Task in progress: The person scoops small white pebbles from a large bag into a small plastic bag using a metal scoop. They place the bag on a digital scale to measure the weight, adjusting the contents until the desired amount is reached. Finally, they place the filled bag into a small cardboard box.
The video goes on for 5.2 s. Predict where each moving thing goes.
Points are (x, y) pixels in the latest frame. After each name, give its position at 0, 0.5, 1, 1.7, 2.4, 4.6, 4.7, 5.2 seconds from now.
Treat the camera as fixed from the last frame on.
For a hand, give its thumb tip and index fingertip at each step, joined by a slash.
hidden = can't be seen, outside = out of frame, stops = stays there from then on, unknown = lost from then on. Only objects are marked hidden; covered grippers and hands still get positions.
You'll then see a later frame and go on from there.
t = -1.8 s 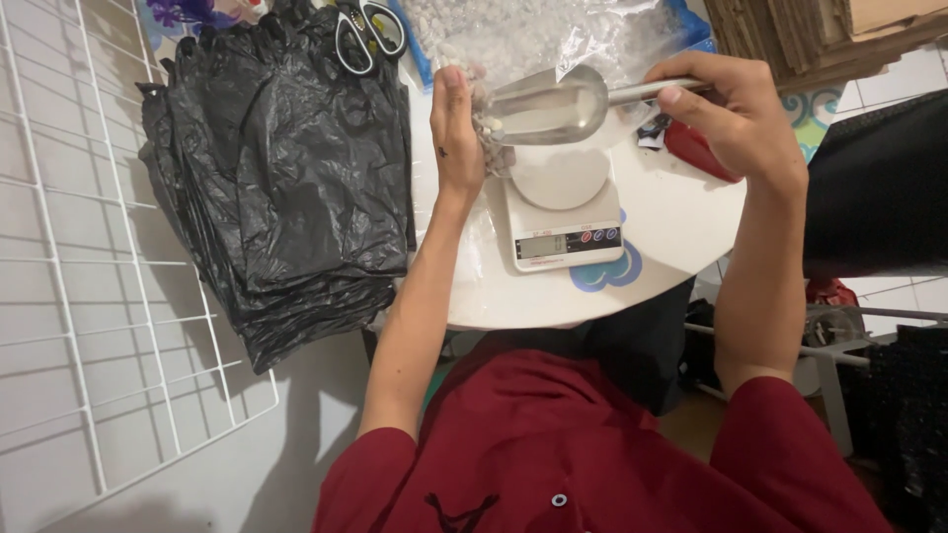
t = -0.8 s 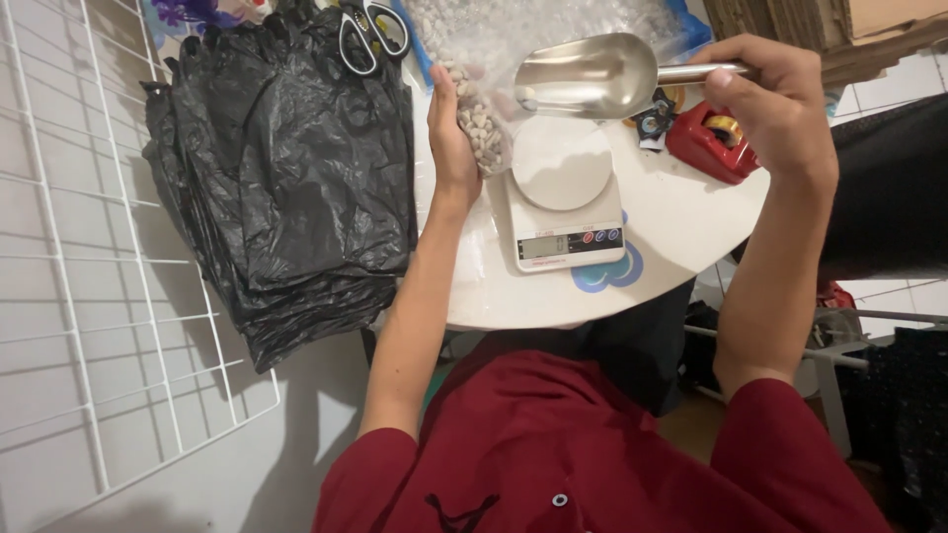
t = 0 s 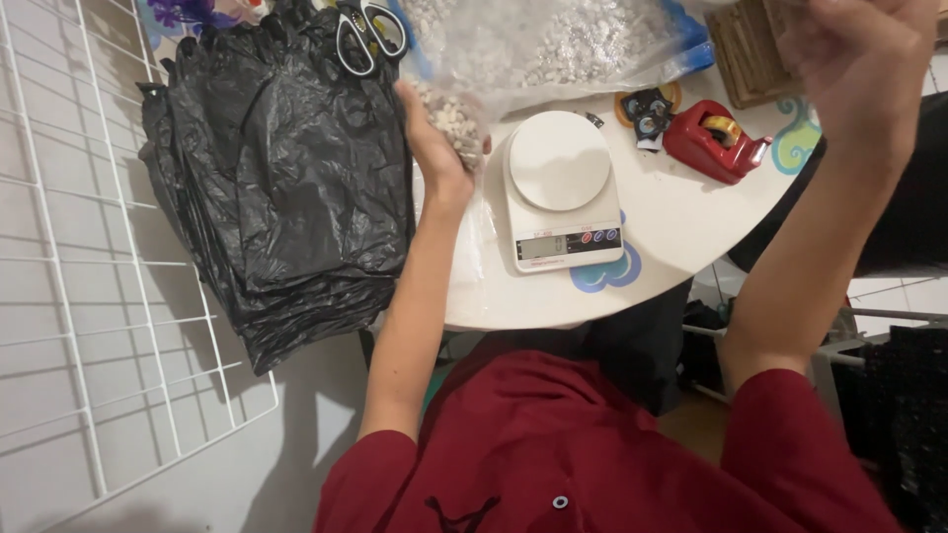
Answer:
small clear bag of pebbles: (453, 113) (448, 103) (489, 123) (527, 88) (560, 129) (567, 146) stops
left hand: (396, 85)/(460, 99) (407, 79)/(465, 86) (465, 63)/(547, 102) (530, 116)/(538, 79) (560, 118)/(579, 113) (432, 93)/(475, 61) (436, 93)/(477, 62) (507, 87)/(513, 77)

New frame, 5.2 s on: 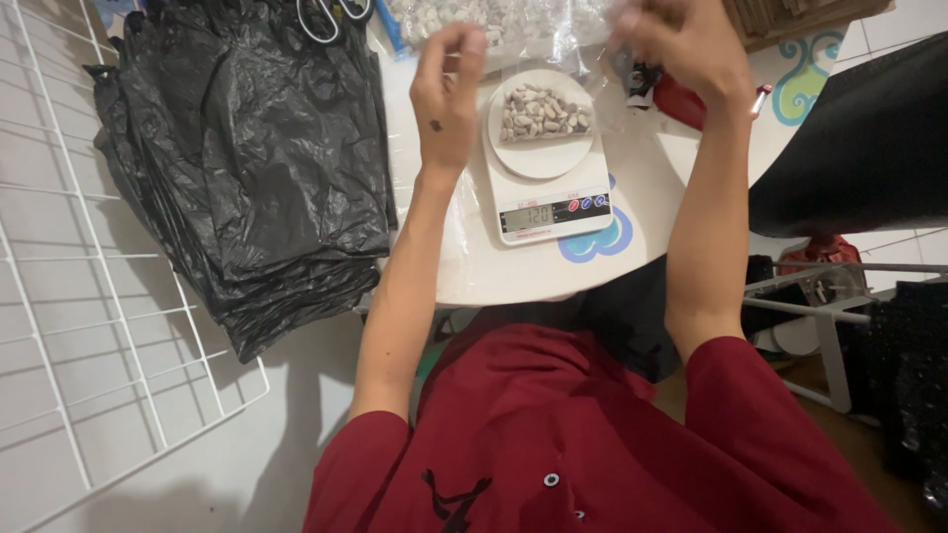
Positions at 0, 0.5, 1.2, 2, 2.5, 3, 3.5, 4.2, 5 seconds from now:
small clear bag of pebbles: (544, 110) (544, 104) (527, 110) (532, 114) (532, 114) (532, 114) (532, 114) (530, 107) (551, 89)
stack of empty clear plastic bags: (456, 225) (456, 225) (456, 225) (456, 225) (456, 225) (456, 225) (415, 116) (457, 205) (457, 205)
left hand: (474, 47)/(482, 34) (503, 57)/(508, 77) (484, 46)/(493, 80) (403, 43)/(439, 40) (363, 74)/(397, 39) (448, 91)/(434, 67) (375, 271)/(373, 184) (531, 45)/(489, 36) (547, 91)/(538, 62)
right hand: (623, 26)/(614, 27) (574, 55)/(587, 41) (593, 49)/(609, 49) outside outside (638, 2)/outside (443, 257)/(427, 243) (608, 16)/(612, 4) outside/(627, 5)

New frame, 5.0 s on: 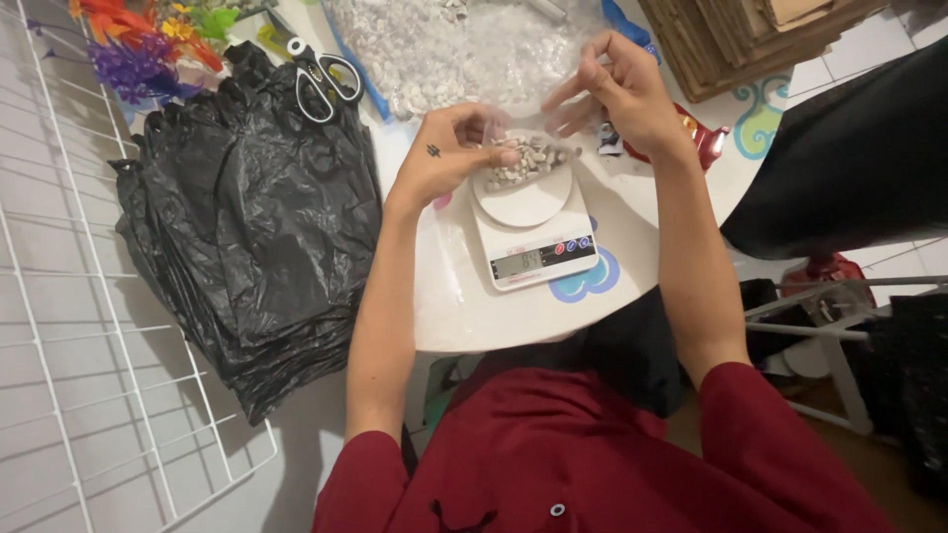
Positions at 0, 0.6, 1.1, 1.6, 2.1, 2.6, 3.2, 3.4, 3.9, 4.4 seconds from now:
small clear bag of pebbles: (526, 151) (504, 130) (508, 117) (516, 131) (520, 141) (523, 162) stops
left hand: (521, 155)/(512, 130) (464, 95)/(477, 95) (513, 136)/(477, 79) (515, 151)/(487, 100) (505, 161)/(485, 120) (514, 154)/(468, 146) (487, 109)/(485, 109) (485, 104)/(485, 104) (471, 86)/(483, 90) (468, 85)/(477, 67)
right hand: (579, 66)/(583, 77) (578, 57)/(555, 73) (537, 141)/(528, 65) (546, 141)/(533, 100) (556, 159)/(534, 111) (558, 162)/(534, 125) (554, 95)/(549, 98) (559, 79)/(538, 84) (576, 47)/(563, 53) (564, 71)/(561, 50)

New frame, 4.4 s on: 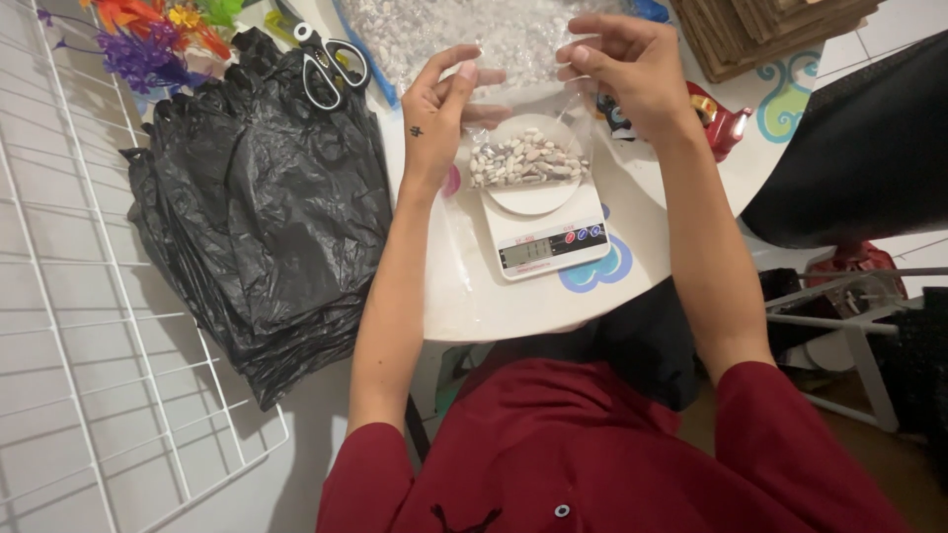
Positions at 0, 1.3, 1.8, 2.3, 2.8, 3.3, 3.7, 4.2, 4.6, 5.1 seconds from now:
left hand: (471, 68)/(481, 49) (517, 119)/(466, 37) (498, 113)/(499, 88) (477, 84)/(492, 74) (444, 86)/(482, 88) (492, 112)/(484, 76) (469, 106)/(483, 107) (491, 102)/(497, 94) (494, 108)/(500, 89) (485, 109)/(506, 96)
right hand: (572, 51)/(570, 29) (549, 118)/(557, 52) (562, 94)/(550, 79) (566, 70)/(550, 40) (601, 63)/(563, 79) (559, 102)/(559, 51) (578, 89)/(566, 98) (563, 99)/(561, 95) (552, 100)/(557, 82) (564, 90)/(547, 85)

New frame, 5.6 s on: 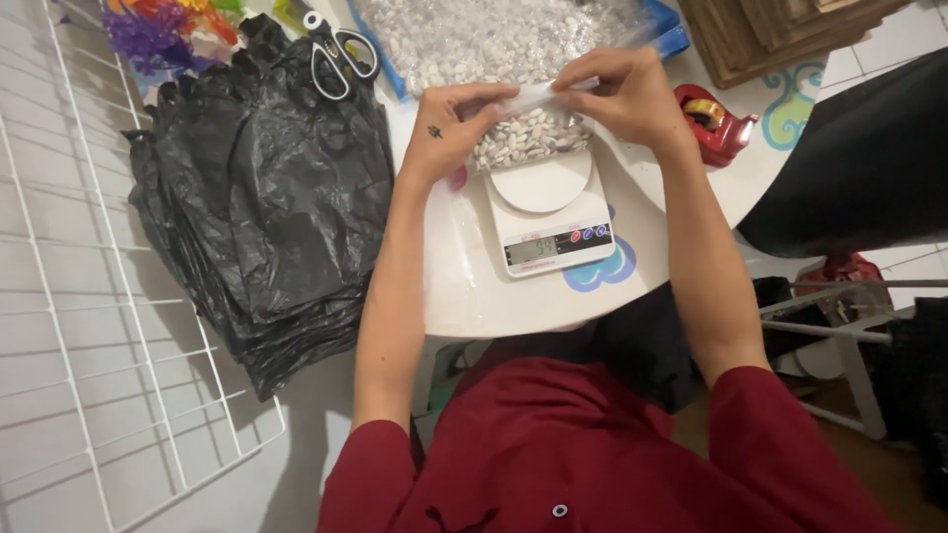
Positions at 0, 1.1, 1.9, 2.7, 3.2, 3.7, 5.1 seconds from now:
small clear bag of pebbles: (530, 132) (533, 112) (524, 90) (533, 107) (531, 114) (537, 134) (544, 154)
stack of empty clear plastic bags: (447, 249) (447, 249) (447, 249) (447, 249) (447, 249) (447, 249) (424, 213)
left hand: (508, 105)/(519, 88) (533, 101)/(533, 78) (512, 82)/(515, 50) (523, 94)/(507, 59) (521, 97)/(504, 60) (527, 104)/(531, 76) (72, 263)/(124, 222)
right hand: (554, 96)/(555, 87) (543, 48)/(559, 94) (556, 83)/(548, 98) (561, 100)/(548, 91) (560, 107)/(550, 120) (556, 141)/(558, 120) (427, 304)/(412, 252)

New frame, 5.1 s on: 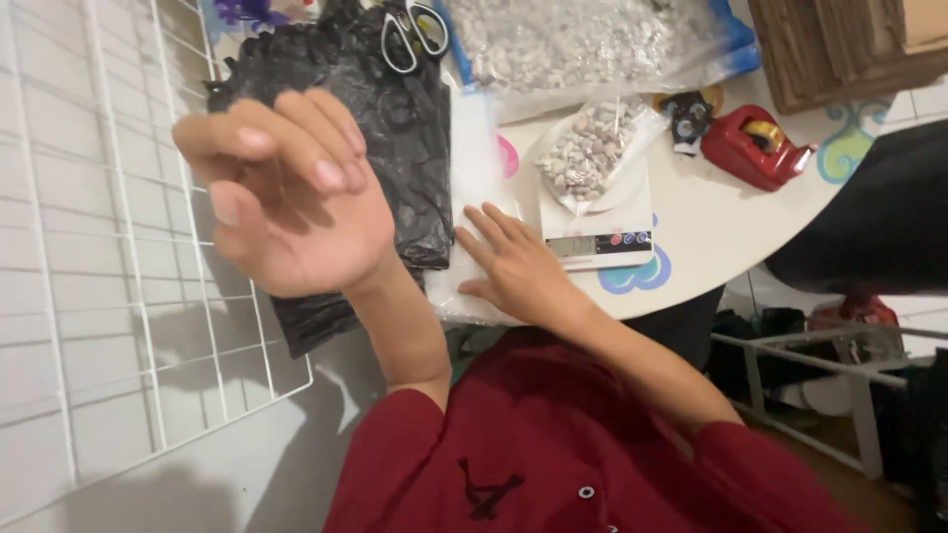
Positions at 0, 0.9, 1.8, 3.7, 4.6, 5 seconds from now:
small cardboard box: hidden hidden hidden outside outside (544, 14)
stack of empty clear plastic bags: (474, 192) (462, 218) (477, 198) (495, 216) stops
left hand: (229, 188)/(272, 158) (506, 310)/(488, 283) (550, 302)/(478, 263) outside (474, 29)/outside (451, 29)/outside
right hand: (464, 281)/(459, 229) (473, 245)/(455, 216) (486, 253)/(447, 251) outside (657, 12)/(641, 5) (643, 38)/(628, 30)

